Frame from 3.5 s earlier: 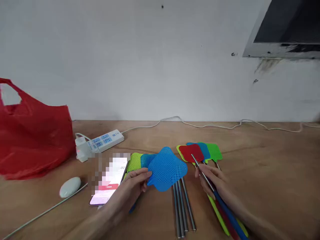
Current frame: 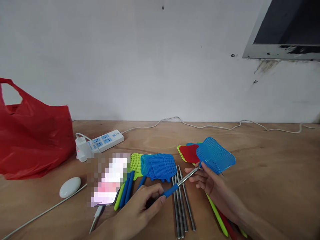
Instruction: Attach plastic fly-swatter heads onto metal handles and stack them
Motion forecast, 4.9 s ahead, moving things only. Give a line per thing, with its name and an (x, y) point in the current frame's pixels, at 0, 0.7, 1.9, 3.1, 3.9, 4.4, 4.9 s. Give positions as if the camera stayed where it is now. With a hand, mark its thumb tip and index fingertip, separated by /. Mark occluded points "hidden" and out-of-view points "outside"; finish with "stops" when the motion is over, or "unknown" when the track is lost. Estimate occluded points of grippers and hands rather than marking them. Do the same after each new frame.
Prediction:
blue fly-swatter head: (215, 155) (214, 163) (205, 162) (194, 158) (202, 153) (204, 151) (202, 146)
metal handle with blue grip: (175, 187) (168, 190) (163, 196) (156, 193) (168, 189) (170, 188) (182, 196)
left hand: (167, 196)/(160, 209) (165, 197)/(160, 205) (172, 196)/(163, 212) (162, 196)/(160, 210) (168, 194)/(163, 208) (167, 197)/(160, 212) (168, 196)/(164, 214)
right hand: (201, 162)/(195, 167) (197, 170)/(193, 172) (186, 173)/(187, 180) (186, 166)/(190, 179) (196, 162)/(200, 172) (195, 167)/(194, 175) (195, 163)/(190, 168)

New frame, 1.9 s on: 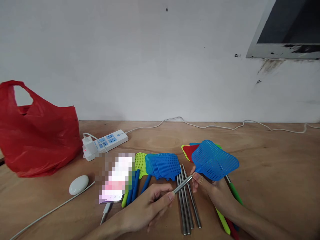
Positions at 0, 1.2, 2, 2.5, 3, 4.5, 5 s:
blue fly-swatter head: (214, 161) (202, 155) (207, 151) (212, 150) (211, 147) (201, 152) (206, 153)
metal handle with blue grip: (171, 193) (164, 188) (175, 185) (178, 184) (191, 194) (227, 194) (243, 226)
blue handle grip: (146, 185) (146, 185) (146, 185) (146, 185) (146, 185) (148, 181) (142, 197)
left hand: (178, 194)/(170, 209) (169, 194)/(166, 207) (175, 192)/(169, 206) (174, 195)/(166, 209) (174, 194)/(170, 212) (153, 173)/(151, 176) (147, 169)/(141, 180)
right hand: (192, 172)/(192, 179) (191, 165)/(195, 178) (201, 161)/(205, 171) (200, 166)/(199, 173) (200, 162)/(195, 167) (203, 160)/(208, 166) (197, 171)/(205, 178)

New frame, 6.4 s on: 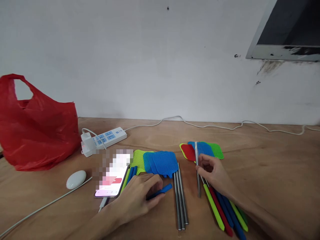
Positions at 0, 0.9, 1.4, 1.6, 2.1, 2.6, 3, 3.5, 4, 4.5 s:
blue handle grip: (159, 192) (160, 190) (158, 188) (159, 188) (161, 190) (221, 212) (222, 214) (224, 216) (236, 223) (233, 225)
metal rod: (198, 169) (192, 168) (187, 171) (186, 170) (187, 170) (205, 172) (204, 174) (204, 178) (198, 196) (195, 200)
blue fly-swatter head: (165, 163) (165, 163) (165, 163) (165, 163) (165, 163) (163, 171) (161, 178) (162, 175) (160, 173) (161, 173)
left hand: (163, 193)/(161, 192) (166, 191)/(169, 192) (165, 188)/(166, 188) (164, 188)/(164, 187) (166, 190)/(167, 190) (162, 187)/(166, 172) (163, 195)/(164, 169) (163, 194)/(161, 168) (165, 187)/(159, 166) (165, 190)/(159, 166)
right hand: (194, 168)/(199, 171) (194, 163)/(189, 167) (199, 159)/(192, 160) (199, 158)/(196, 161) (189, 167)/(186, 172) (196, 157)/(198, 172) (195, 158)/(197, 173) (192, 160)/(195, 177) (182, 179)/(191, 200) (178, 184)/(190, 205)

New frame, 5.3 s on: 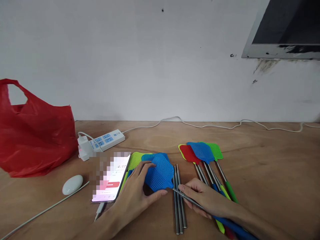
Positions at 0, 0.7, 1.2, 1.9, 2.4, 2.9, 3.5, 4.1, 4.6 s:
blue handle grip: (235, 228) (235, 228) (236, 231) (238, 236) (237, 236) (238, 235) (236, 239) (228, 227) (185, 220)
metal rod: (193, 201) (192, 201) (192, 199) (191, 198) (194, 200) (196, 201) (193, 197) (198, 189) (192, 181)
blue fly-swatter head: (159, 173) (159, 172) (158, 170) (156, 171) (160, 174) (160, 173) (159, 175) (169, 157) (199, 150)
left hand: (164, 190)/(157, 167) (164, 189)/(156, 167) (156, 175)/(153, 162) (152, 168)/(152, 158) (155, 174)/(153, 160) (156, 171)/(153, 158) (156, 170)/(152, 159) (155, 168)/(154, 155) (160, 173)/(160, 179)
right hand: (176, 184)/(188, 205) (176, 184)/(188, 205) (176, 182)/(187, 202) (176, 179)/(186, 200) (177, 180)/(187, 204) (178, 184)/(185, 205) (177, 192)/(178, 206) (185, 171)/(186, 187) (195, 163)/(191, 169)

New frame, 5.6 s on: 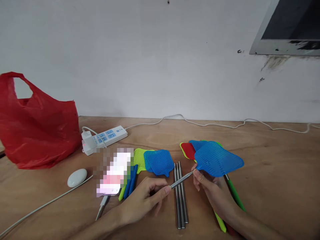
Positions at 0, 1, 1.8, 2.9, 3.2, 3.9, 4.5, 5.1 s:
metal rod: (182, 179) (181, 178) (187, 177) (180, 182) (180, 185) (182, 182) (183, 178) (185, 174)
blue fly-swatter head: (218, 159) (213, 158) (228, 151) (209, 162) (211, 164) (214, 157) (216, 154) (220, 152)
left hand: (173, 188)/(168, 204) (174, 189)/(164, 202) (174, 189)/(163, 205) (176, 189)/(165, 206) (177, 192)/(165, 209) (175, 193)/(163, 210) (172, 190)/(164, 208) (168, 191)/(163, 204)
right hand: (194, 170)/(194, 171) (193, 167)/(194, 167) (199, 163)/(198, 166) (190, 171)/(188, 174) (188, 178)/(188, 178) (188, 173)/(188, 175) (202, 161)/(194, 165) (206, 154)/(200, 162)

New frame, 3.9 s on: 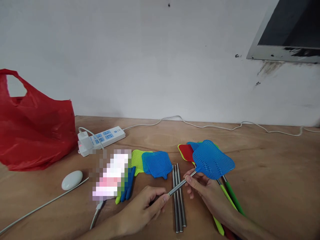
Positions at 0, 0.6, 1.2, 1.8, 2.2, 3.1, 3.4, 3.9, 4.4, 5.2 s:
blue handle grip: (154, 202) (155, 198) (156, 195) (158, 198) (158, 199) (213, 222) (213, 228) stops
metal rod: (180, 185) (181, 181) (183, 176) (178, 183) (178, 182) (199, 185) (199, 191) (199, 191) (199, 191) hidden
blue fly-swatter head: (213, 159) (215, 157) (218, 154) (208, 162) (209, 162) (187, 150) (188, 157) stops
metal rod: (181, 195) (181, 195) (181, 195) (181, 195) (181, 195) (181, 195) (181, 195) (181, 195) (181, 195) (189, 196)
left hand: (173, 195)/(161, 213) (170, 193)/(162, 211) (166, 194)/(161, 206) (168, 196)/(164, 208) (169, 196)/(163, 209) (169, 195)/(161, 211) (166, 197)/(158, 209) (166, 198)/(157, 210) (159, 181)/(159, 189) (139, 178)/(136, 186)
right hand: (187, 176)/(187, 178) (201, 164)/(193, 167) (205, 156)/(198, 164) (192, 168)/(183, 173) (193, 169)/(184, 176) (190, 166)/(198, 181) (191, 169)/(201, 182) (192, 171)/(199, 179) (185, 187)/(184, 190) (184, 186)/(189, 191)

